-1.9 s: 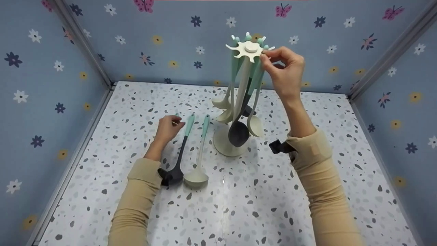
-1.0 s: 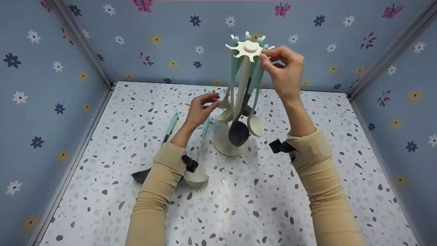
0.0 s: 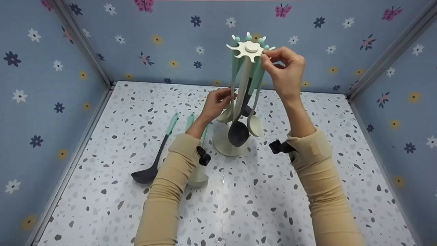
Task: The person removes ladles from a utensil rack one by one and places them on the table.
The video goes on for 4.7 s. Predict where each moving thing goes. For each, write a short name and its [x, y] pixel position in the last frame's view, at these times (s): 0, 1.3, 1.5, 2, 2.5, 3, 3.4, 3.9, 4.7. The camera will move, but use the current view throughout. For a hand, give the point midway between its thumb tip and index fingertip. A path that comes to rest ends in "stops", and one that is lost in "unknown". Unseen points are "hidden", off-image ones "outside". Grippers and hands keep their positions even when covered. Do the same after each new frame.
cream ladle with mint handle: [231, 83] [229, 83] [226, 82] [217, 84] [199, 88] [181, 94] [166, 101] [153, 111] [147, 123]
left hand: [229, 91] [224, 91] [223, 90] [214, 91] [196, 94] [177, 98] [161, 103] [147, 112] [138, 128]

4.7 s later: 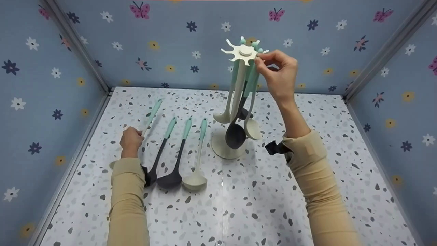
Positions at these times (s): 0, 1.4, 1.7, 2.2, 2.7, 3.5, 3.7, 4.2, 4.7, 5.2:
cream ladle with mint handle: [145, 128] [143, 141] [143, 141] [144, 142] [138, 149] stops
left hand: [137, 133] [135, 144] [135, 144] [135, 144] [144, 133] [166, 101] [177, 91] [206, 65] [233, 52] [238, 51]
right hand: [251, 57] [252, 57] [252, 57] [252, 57] [252, 57] [254, 70] [255, 76] [256, 89] [253, 97] [250, 106]

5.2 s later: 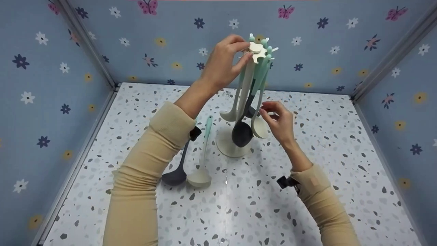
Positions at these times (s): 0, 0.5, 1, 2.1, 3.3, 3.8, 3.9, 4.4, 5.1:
dark gray ladle with mint handle: [249, 103] [249, 103] [249, 103] [250, 103] [256, 108] [260, 111] [261, 112] [268, 113] [277, 126]
right hand: [257, 104] [250, 110] [242, 112] [239, 113] [244, 120] [249, 123] [249, 123] [257, 123] [267, 133]

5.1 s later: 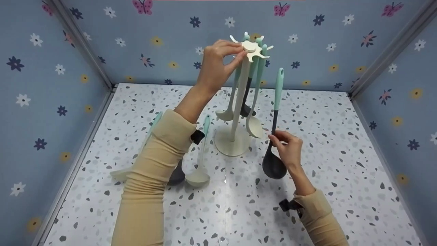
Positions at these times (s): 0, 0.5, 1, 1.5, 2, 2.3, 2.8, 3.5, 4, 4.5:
dark gray ladle with mint handle: [274, 124] [272, 133] [270, 141] [267, 148] [265, 151] stops
right hand: [265, 131] [264, 138] [264, 144] [261, 150] [260, 153] [260, 153] [260, 153] [261, 141] [256, 124] [251, 108]

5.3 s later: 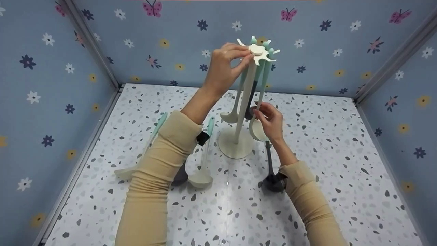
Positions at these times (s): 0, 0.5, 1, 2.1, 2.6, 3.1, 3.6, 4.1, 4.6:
cream ladle with mint handle: [262, 98] [262, 98] [265, 98] [290, 110] [296, 125] [298, 138] [297, 149] [294, 154] [294, 155]
right hand: [250, 105] [252, 106] [255, 106] [280, 115] [287, 128] [290, 140] [290, 150] [289, 155] [289, 156]

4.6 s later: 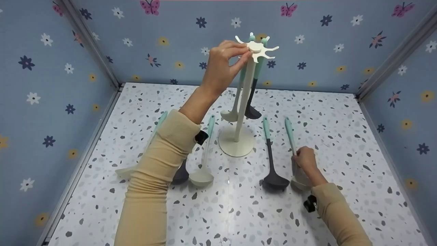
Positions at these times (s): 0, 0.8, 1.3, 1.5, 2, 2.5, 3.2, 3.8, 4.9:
left hand: [246, 49] [246, 49] [245, 49] [245, 48] [242, 48] [238, 54] [240, 56] [238, 55] [233, 49]
right hand: [290, 153] [290, 153] [289, 144] [287, 137] [284, 113] [287, 79] [276, 47] [268, 45] [267, 56]

